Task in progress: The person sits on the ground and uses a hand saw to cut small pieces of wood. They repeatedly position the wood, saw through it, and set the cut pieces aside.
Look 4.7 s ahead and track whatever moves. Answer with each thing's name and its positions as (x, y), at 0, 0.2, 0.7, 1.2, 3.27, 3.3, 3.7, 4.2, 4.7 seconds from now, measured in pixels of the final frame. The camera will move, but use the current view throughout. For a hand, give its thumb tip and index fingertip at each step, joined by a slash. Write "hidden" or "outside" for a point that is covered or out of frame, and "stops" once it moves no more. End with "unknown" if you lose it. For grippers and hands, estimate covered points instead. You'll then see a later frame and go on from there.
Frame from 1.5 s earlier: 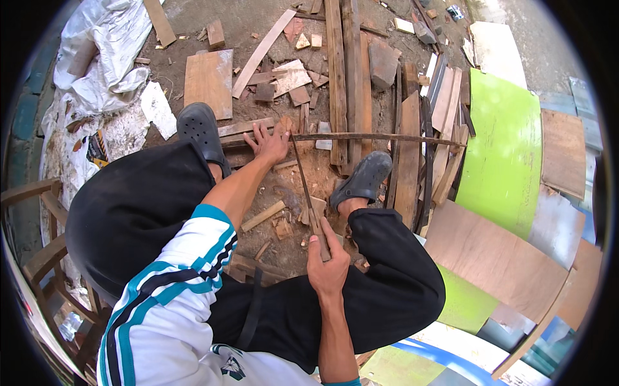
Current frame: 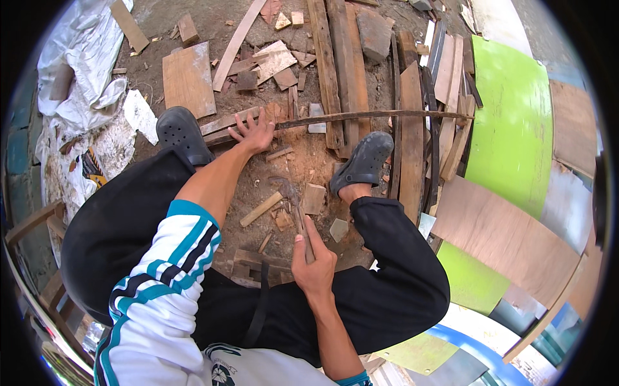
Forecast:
hand saw with wooden handle: (293, 198) (290, 174) (296, 198) (288, 162) (288, 170) (290, 178) (284, 147) (283, 144) (286, 139)
right hand: (299, 236)/(308, 216) (292, 211)/(300, 194) (301, 229)/(308, 210) (292, 194)/(300, 177) (298, 207)/(302, 194) (299, 218)/(303, 205) (296, 182)/(300, 171) (293, 178)/(299, 165) (296, 166)/(299, 158)

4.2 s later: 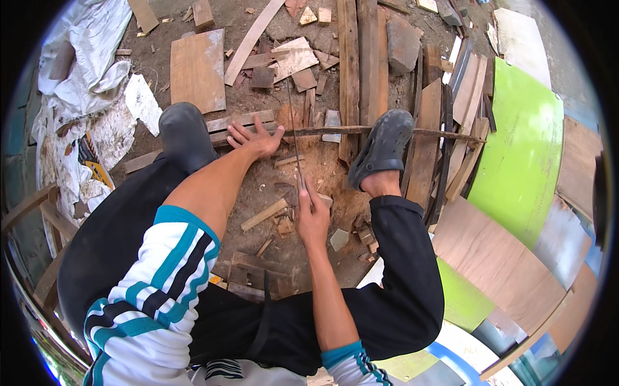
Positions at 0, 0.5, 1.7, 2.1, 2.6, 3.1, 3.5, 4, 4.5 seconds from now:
hand saw with wooden handle: (297, 154) (300, 149) (299, 175) (302, 186) (300, 173) (298, 156) (303, 187) (300, 163) (298, 133)
right hand: (304, 192)/(311, 178) (308, 180)/(310, 170) (305, 211)/(311, 200) (308, 228)/(314, 215) (307, 213)/(311, 204) (303, 189)/(307, 180) (310, 225)/(313, 216) (307, 199)/(310, 190) (307, 172)/(309, 167)

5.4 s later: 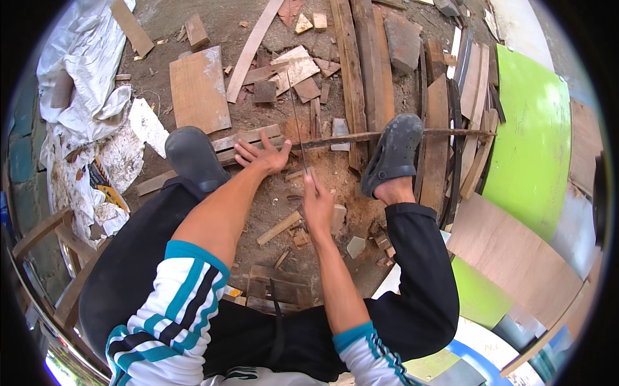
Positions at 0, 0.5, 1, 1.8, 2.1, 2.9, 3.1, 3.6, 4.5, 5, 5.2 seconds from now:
hand saw with wooden handle: (301, 143) (300, 155) (300, 166) (302, 162) (310, 208) (306, 193) (302, 165) (300, 161) (300, 163) (306, 181) (307, 216)
left hand: (293, 142)/(260, 130) (287, 142)/(254, 131) (282, 141)/(249, 131) (290, 143)/(258, 132) (286, 143)/(256, 133) (287, 145)/(256, 135) (291, 143)/(258, 133) (286, 141)/(254, 130) (280, 140)/(247, 128) stops
right hand: (309, 182)/(314, 174) (308, 183)/(310, 176) (306, 196)/(309, 189) (314, 199)/(317, 194) (321, 255)/(322, 246) (317, 234)/(320, 228) (312, 201)/(316, 194) (307, 190)/(310, 189) (309, 204)/(310, 198) (313, 206)/(314, 198) (317, 257)/(319, 248)

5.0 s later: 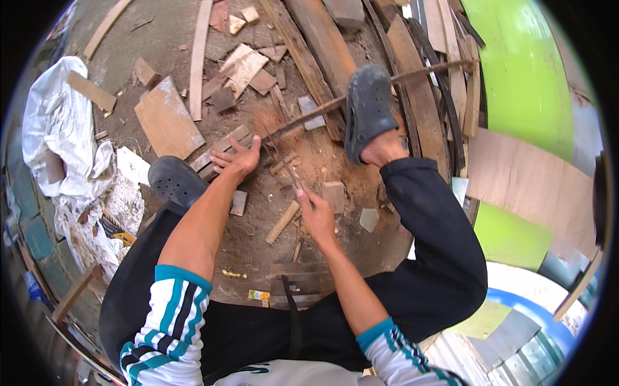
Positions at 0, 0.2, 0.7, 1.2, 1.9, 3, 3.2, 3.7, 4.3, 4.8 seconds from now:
hand saw with wooden handle: (287, 169) (297, 203) (305, 206) (298, 199) (285, 172) (295, 189) (273, 147) (291, 175) (285, 170) (303, 215)
short dark wood piece: hidden hidden hidden hidden hidden hidden hidden (242, 178) (228, 170) (233, 169)
right hand: (301, 191)/(303, 183) (316, 242)/(319, 232) (320, 240)/(323, 229) (318, 238)/(321, 229) (303, 205)/(306, 196) (315, 227)/(319, 217) (291, 177)/(296, 172) (309, 209)/(313, 200) (295, 198)/(300, 187) (321, 257)/(324, 242)

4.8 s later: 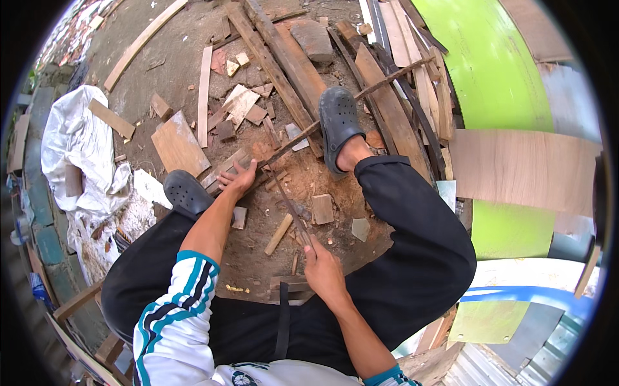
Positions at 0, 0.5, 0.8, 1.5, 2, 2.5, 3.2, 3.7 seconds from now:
hand saw with wooden handle: (292, 212) (331, 223) (297, 240) (280, 226) (293, 233) (303, 235) (324, 198) (325, 198)
short dark wood piece: (237, 188) (230, 184) (233, 176) (242, 192) (252, 242) (285, 271) (284, 240) (301, 243)
left hand: (255, 160)/(232, 161) (264, 170)/(254, 153) (264, 170)/(261, 158) (267, 197)/(264, 184) (269, 208)/(249, 207) (293, 274)/(270, 261) (237, 214)/(252, 228) (297, 234)/(295, 206)
right hand: (308, 248)/(313, 238) (335, 260)/(342, 239) (300, 275)/(302, 252) (280, 276)/(292, 245) (291, 267)/(297, 238) (286, 281)/(306, 273) (303, 259)/(320, 251) (304, 262)/(318, 255)

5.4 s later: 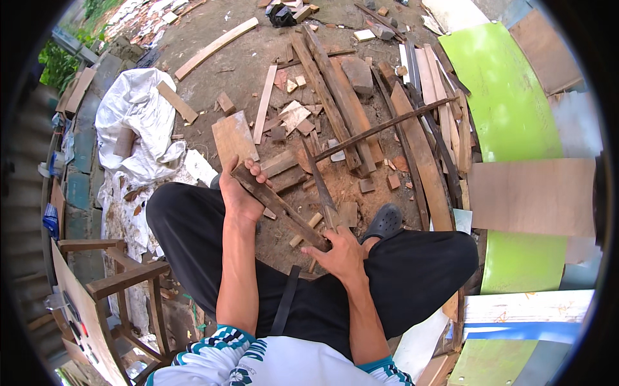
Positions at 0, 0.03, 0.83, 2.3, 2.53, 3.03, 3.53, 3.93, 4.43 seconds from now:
hand saw with wooden handle: (322, 191) (322, 192) (354, 186) (390, 192) (368, 173) (364, 176) (356, 183) (356, 197) (337, 159)
short dark wood piece: (280, 207) (281, 208) (316, 190) (375, 192) (348, 170) (344, 179) (328, 175) (326, 177) (288, 165)
short pale wood batten: (276, 161) (276, 161) (276, 161) (276, 161) (276, 161) (276, 161) (260, 167) (262, 145) (264, 184)
left hand: (237, 156)/(247, 166) (234, 157)/(247, 165) (225, 162)/(236, 161) (197, 149)/(210, 155) (171, 166)/(184, 171) (258, 178)/(252, 176) (277, 166)/(269, 160) (273, 150)/(261, 148) (252, 157)/(266, 157)
right hand: (303, 251)/(323, 237) (304, 252)/(323, 238) (322, 234)/(343, 231) (373, 204)/(373, 213) (350, 192)/(355, 201) (348, 205)/(355, 211) (337, 218)/(346, 215) (333, 219)/(343, 216) (298, 221)/(314, 210)

